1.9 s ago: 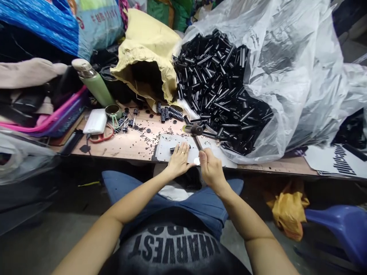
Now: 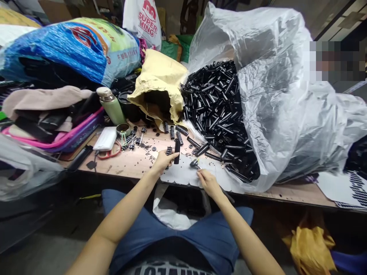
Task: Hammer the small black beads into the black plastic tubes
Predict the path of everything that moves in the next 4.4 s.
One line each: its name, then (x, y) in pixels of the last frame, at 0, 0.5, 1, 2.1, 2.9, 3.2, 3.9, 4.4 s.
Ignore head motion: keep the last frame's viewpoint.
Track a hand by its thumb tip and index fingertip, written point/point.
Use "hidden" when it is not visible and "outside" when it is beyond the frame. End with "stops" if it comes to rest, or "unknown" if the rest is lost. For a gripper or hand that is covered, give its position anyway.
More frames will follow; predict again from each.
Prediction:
small hammer with black grip: (202, 176) (209, 178) (217, 181) (215, 174) (191, 186) (208, 173) (204, 168) (205, 170)
black bead insert: (169, 151) (181, 167) (182, 173) hidden hidden (185, 194) hidden hidden
black plastic tube: (177, 151) (191, 166) (186, 171) (187, 170) (182, 175) (185, 197) hidden hidden
black bead insert: hidden hidden hidden hidden hidden hidden (174, 135) (169, 163)
left hand: (180, 153)/(174, 154) (186, 156)/(188, 157) (188, 156)/(189, 158) (184, 173)/(190, 168) (192, 180)/(194, 168) (191, 169)/(189, 165) (175, 140)/(174, 137) (168, 166)/(168, 158)
right hand: (196, 173)/(195, 175) (185, 176)/(195, 149) (179, 187)/(189, 156) (217, 179)/(218, 181) (193, 189)/(195, 192) (209, 177)/(212, 180) (199, 168)/(200, 167) (178, 144)/(178, 144)

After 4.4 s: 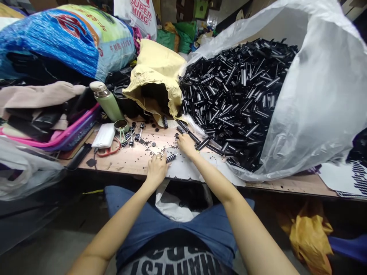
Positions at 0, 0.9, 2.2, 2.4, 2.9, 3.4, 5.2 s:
small hammer with black grip: (206, 165) (211, 172) stops
black bead insert: (170, 159) (172, 154) (176, 153) (177, 155) (176, 148) (180, 153) hidden
black plastic tube: (203, 144) (203, 144) (203, 144) (200, 143) (193, 140) (187, 150) (193, 161)
left hand: (168, 162)/(168, 154) (174, 156)/(175, 149) (180, 152)/(180, 144) (180, 155)/(180, 147) (182, 150)/(181, 143) (184, 154)/(184, 151) (188, 168)/(192, 159)
right hand: (178, 139)/(178, 139) (176, 153)/(175, 151) (183, 154)/(175, 148) (190, 146)/(187, 140) (198, 141)/(195, 140) (188, 150)/(185, 148) (193, 169)/(198, 155)

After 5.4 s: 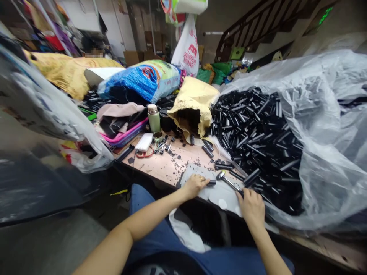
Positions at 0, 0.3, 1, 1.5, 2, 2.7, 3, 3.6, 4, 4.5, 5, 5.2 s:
small hammer with black grip: (237, 190) (240, 189) (227, 196) (201, 194) (223, 183) (226, 170) (236, 181) stops
black bead insert: (192, 139) (192, 139) (192, 139) (192, 139) (192, 139) (195, 139) (196, 139) (198, 168) (203, 178) (201, 178) (199, 184) (200, 184)
black plastic tube: hidden hidden hidden hidden hidden hidden (218, 166) (204, 174) (208, 181) (213, 180) (204, 182) (204, 183)
left hand: (203, 183)/(209, 179) (201, 182)/(207, 178) (202, 184)/(207, 179) (212, 197)/(212, 180) (213, 193)/(214, 187) (195, 139)/(193, 137) (195, 143)/(193, 141) (206, 170)/(202, 171) (206, 177)/(205, 178) (205, 169)/(207, 168) (207, 169)/(208, 170) (208, 169)/(207, 173)
right hand: (235, 190)/(240, 188) (238, 193)/(245, 196) (228, 205)/(228, 215) (208, 204)/(208, 209) (228, 194)/(231, 201) (225, 182)/(226, 183) (224, 167)/(221, 169) (208, 176)/(206, 176) (213, 167)/(206, 177) (203, 191)/(219, 164) (194, 200)/(206, 166) (196, 197)/(205, 167)

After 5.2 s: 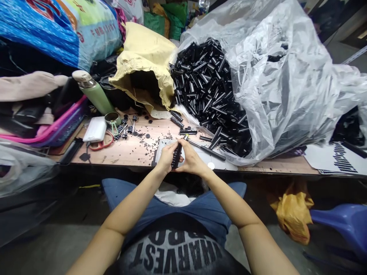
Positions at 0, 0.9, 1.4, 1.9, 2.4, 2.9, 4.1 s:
small hammer with black grip: (205, 150) (201, 145) (193, 151) (196, 158) (201, 158) stops
black plastic tube: (178, 154) (179, 149) (172, 154) (181, 156) (188, 157) (192, 156) hidden
black bead insert: (177, 122) (177, 122) (177, 122) (177, 122) (177, 122) (177, 122) (176, 146)
left hand: (179, 140)/(181, 144) (175, 153)/(181, 148) (190, 162)/(186, 148) (183, 160)/(185, 155) (187, 149)/(189, 159) (195, 161)/(192, 165) (181, 132)/(184, 133)
right hand: (174, 169)/(176, 138) (202, 149)/(203, 151) (193, 157)/(191, 162) (198, 160)/(201, 164) (200, 153)/(194, 149) (186, 172)/(192, 145) (185, 169)/(193, 136)

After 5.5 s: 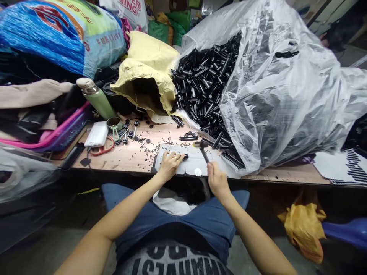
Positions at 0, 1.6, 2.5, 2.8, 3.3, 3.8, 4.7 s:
black bead insert: (177, 120) (177, 120) (168, 123) (173, 150) (167, 154) (168, 159) (175, 164)
black plastic tube: hidden hidden hidden (179, 144) (183, 161) (178, 163) (178, 160)
left hand: (178, 160)/(185, 155) (173, 145)/(175, 140) (171, 123)/(171, 124) (179, 137)/(176, 142) (172, 141)/(173, 143) (170, 147)/(175, 146) (179, 149)/(182, 153)
right hand: (206, 165)/(206, 168) (202, 155)/(206, 152) (202, 130)/(199, 129) (183, 149)/(183, 146) (176, 177)/(181, 145) (171, 186)/(180, 145) (172, 176)/(179, 147)

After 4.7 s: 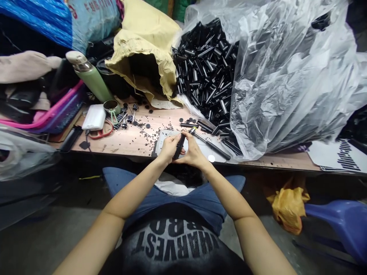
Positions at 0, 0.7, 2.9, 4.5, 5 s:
left hand: (182, 133)/(184, 138) (180, 150)/(185, 145) (157, 175)/(157, 173) unknown
right hand: (174, 160)/(181, 132) (206, 142)/(211, 140) (189, 171)/(192, 174) unknown

